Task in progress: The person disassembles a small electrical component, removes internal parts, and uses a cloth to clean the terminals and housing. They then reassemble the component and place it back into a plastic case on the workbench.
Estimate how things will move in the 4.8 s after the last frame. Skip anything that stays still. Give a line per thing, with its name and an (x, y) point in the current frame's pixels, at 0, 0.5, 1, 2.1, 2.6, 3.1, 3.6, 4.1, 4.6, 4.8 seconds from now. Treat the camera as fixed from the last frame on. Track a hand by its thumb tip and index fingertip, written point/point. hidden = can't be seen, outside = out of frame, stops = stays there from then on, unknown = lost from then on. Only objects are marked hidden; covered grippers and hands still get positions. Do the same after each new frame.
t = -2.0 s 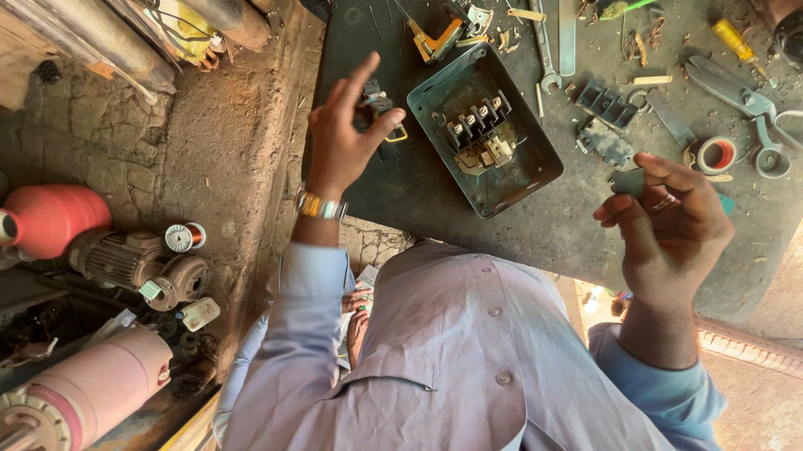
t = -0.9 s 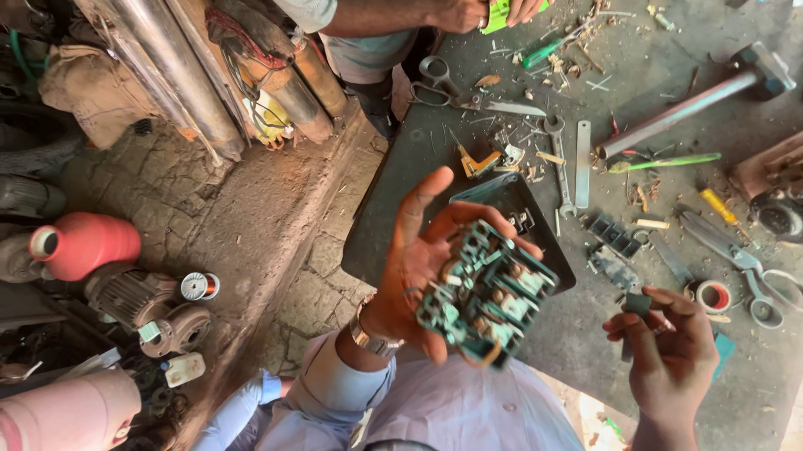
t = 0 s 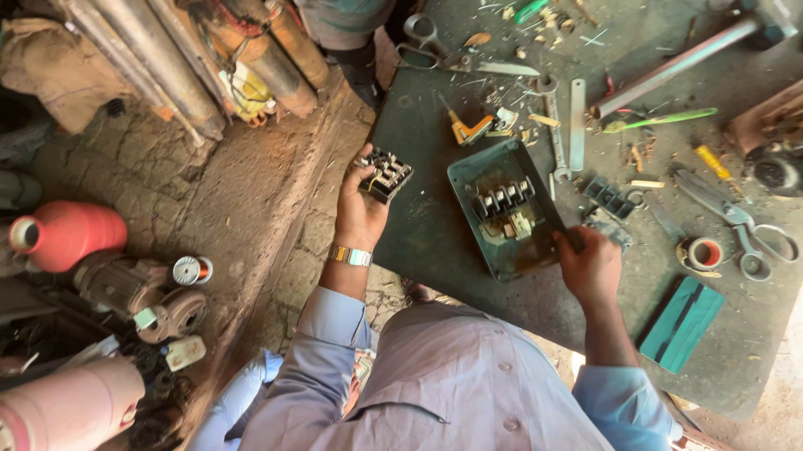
black contactor block with metal terminals: (385, 175) (441, 167) (428, 166) stops
four-pronged contact carrier with metal bracket: (470, 128) (470, 128) (470, 128) (575, 279) (558, 272) (507, 265) (498, 252) (528, 265) (504, 268) (492, 268)
dark strip of emery cloth: (572, 238) (608, 267) (607, 269) (607, 265) (631, 265) (565, 272) (533, 288) hidden hidden hidden
left hand: (370, 168)/(369, 144) (438, 160)/(418, 119) (432, 130)/(428, 118) (540, 287)/(549, 229) (523, 290)/(525, 215) (493, 293)/(503, 197) (498, 294)/(501, 193) (512, 326)/(525, 192) (523, 290)/(538, 244) (504, 283)/(516, 248)
right hand: (561, 235)/(567, 234) (593, 262)/(598, 263) (594, 262)/(600, 264) (598, 272)/(601, 258) (603, 255)/(626, 234) (562, 295)/(530, 240) (523, 262)/(505, 238) (528, 263)/(516, 235) (519, 256)/(501, 228) (543, 240)/(522, 220)

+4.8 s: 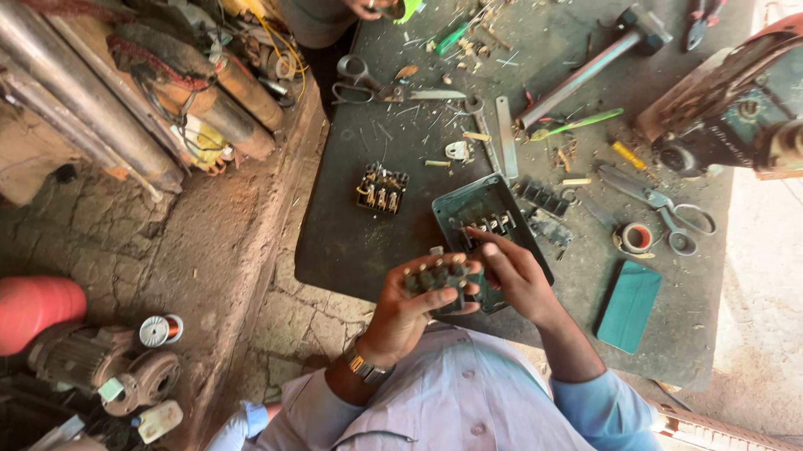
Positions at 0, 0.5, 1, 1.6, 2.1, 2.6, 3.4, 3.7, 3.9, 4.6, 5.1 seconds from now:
four-pronged contact carrier with metal bracket: (442, 279) (432, 283) (419, 291) (362, 303) (349, 297) (376, 303) (462, 293) (448, 291) (438, 303) (388, 318) (410, 336)
dark strip of emery cloth: hidden (506, 269) (502, 304) (441, 309) (450, 297) (461, 308) (534, 280) (512, 296) (497, 307) (454, 272) (456, 289)
left hand: (451, 291)/(459, 258) (445, 285)/(453, 267) (434, 293)/(442, 275) (375, 304)/(383, 285) (360, 302)/(371, 287) (390, 307)/(402, 292) (491, 306)/(496, 286) (473, 303)/(475, 286) (461, 323)/(463, 303) (397, 344)/(418, 259) (425, 368)/(443, 318)
right hand: (489, 248)/(469, 232) (482, 272)/(497, 265) (476, 275)/(467, 263) (448, 266)/(446, 259) (452, 281)/(448, 272) (461, 302)/(461, 297) (553, 280)/(556, 264) (667, 240)/(664, 249) (493, 305)/(498, 292) (443, 274)/(440, 260) (417, 295)/(422, 290)

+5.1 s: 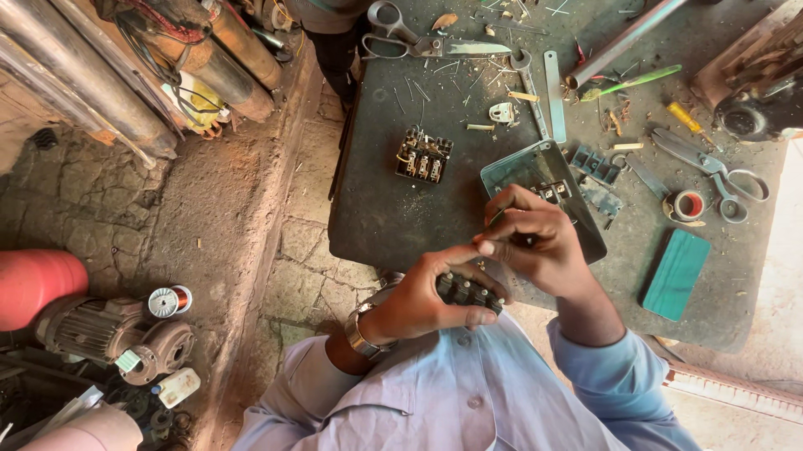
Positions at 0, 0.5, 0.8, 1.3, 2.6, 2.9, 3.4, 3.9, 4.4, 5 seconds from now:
four-pronged contact carrier with metal bracket: (469, 292) (449, 285) (395, 259) (371, 271) (356, 331) (341, 328) (334, 330) (336, 331) (360, 333) (380, 335)
dark strip of emery cloth: (521, 242) (517, 261) (494, 258) (462, 254) hidden hidden hidden hidden (404, 302) hidden
left hand: (494, 321)/(506, 272) (474, 310)/(486, 230) (418, 270)/(417, 216) (394, 280)/(395, 240) (379, 325)/(372, 307) (367, 325)/(359, 308) (357, 327)/(351, 309) (359, 329)/(352, 309) (385, 336)/(383, 316) (418, 348)/(411, 330)
right hand: (479, 250)/(484, 244) (493, 207)/(493, 219) (463, 238)/(458, 209) (459, 220)/(439, 200) (467, 385)/(452, 387) (456, 377)/(440, 370) (482, 447)/(453, 436) (427, 393)/(398, 348) (404, 306)/(393, 306) (390, 356)/(378, 343)

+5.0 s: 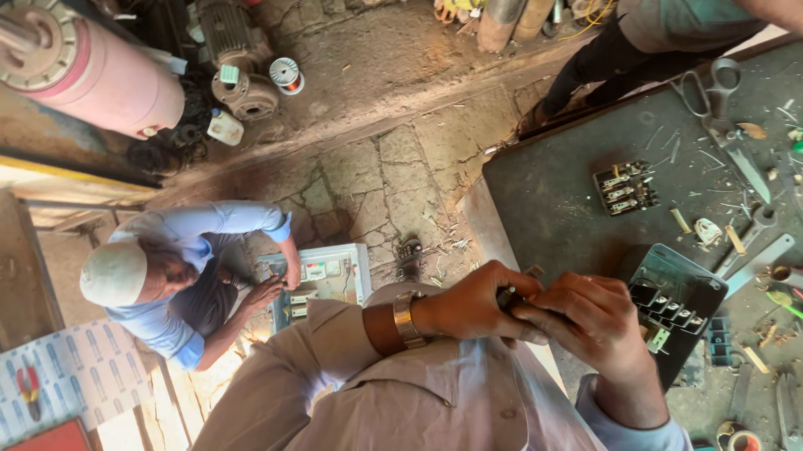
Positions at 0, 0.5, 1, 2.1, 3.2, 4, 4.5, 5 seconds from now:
four-pronged contact carrier with metal bracket: (514, 297) (512, 295) (513, 288) (531, 299) (537, 308) (534, 287) (541, 274) (527, 252)
dark strip of emery cloth: hidden hidden hidden (547, 313) (565, 327) (587, 307) (565, 279) (534, 257)
left hand: (540, 339)/(541, 322) (535, 328)/(540, 309) (545, 326)/(540, 305) (557, 336)/(564, 308) (558, 345)/(565, 323) (545, 314)/(563, 299) (556, 303)/(563, 282) (548, 282)/(544, 267)
right hand: (522, 320)/(534, 303) (524, 306)/(541, 296) (528, 301)/(531, 283) (548, 312)/(554, 296) (558, 326)/(565, 306) (587, 307)/(577, 293) (563, 280)/(568, 266) (544, 259)/(543, 240)

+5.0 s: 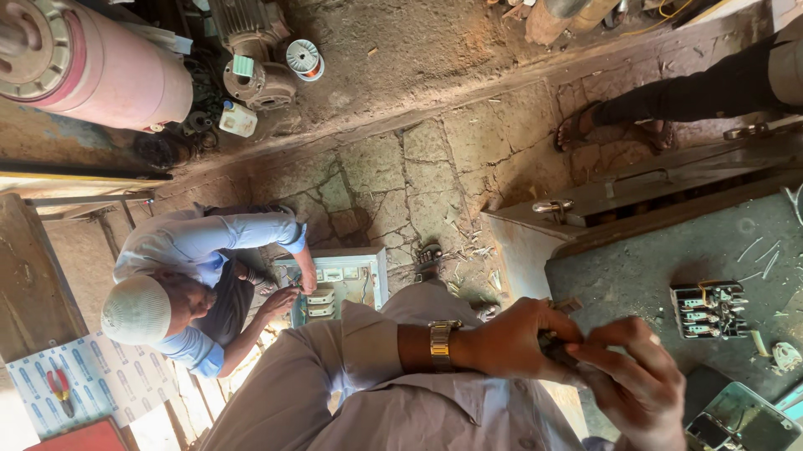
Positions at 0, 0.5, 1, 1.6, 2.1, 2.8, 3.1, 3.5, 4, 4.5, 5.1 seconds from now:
four-pronged contact carrier with metal bracket: (558, 345) (583, 385) outside outside outside outside outside outside outside outside outside
dark strip of emery cloth: (567, 358) hidden hidden hidden hidden hidden hidden hidden hidden hidden outside
left hand: (578, 388)/(574, 365) (594, 427)/(600, 411) outside outside outside outside outside outside outside outside outside
right hand: (576, 360)/(581, 345) (606, 421)/(631, 408) outside outside outside outside outside outside outside outside outside

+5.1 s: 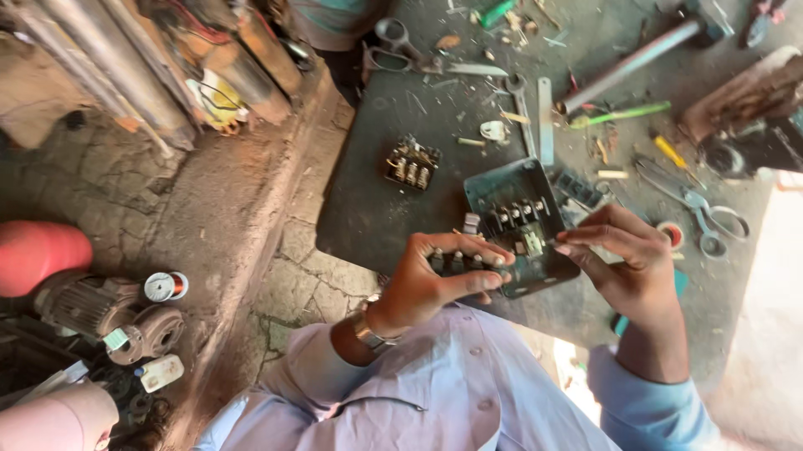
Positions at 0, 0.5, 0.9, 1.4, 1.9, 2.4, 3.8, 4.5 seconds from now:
four-pronged contact carrier with metal bracket: (468, 262) (491, 270) (495, 272) (489, 274) (506, 297) (496, 298) (503, 318) (505, 322)
dark strip of emery cloth: (565, 244) (537, 243) (513, 295) (523, 296) (535, 298) (530, 296) (537, 316) (557, 311)
left hand: (491, 280)/(498, 264) (496, 284)/(496, 265) (501, 291)/(505, 268) (503, 297)/(505, 269) (527, 321)/(530, 294) (530, 325)/(525, 307) (525, 338)/(532, 307) (532, 341)/(534, 312)
right hand: (560, 256)/(562, 245) (543, 242)/(534, 236) (510, 237)/(499, 231) (585, 259)/(586, 259) (528, 305)/(534, 288) (509, 300)/(514, 286) (519, 320)/(521, 303) (513, 326)/(526, 306)

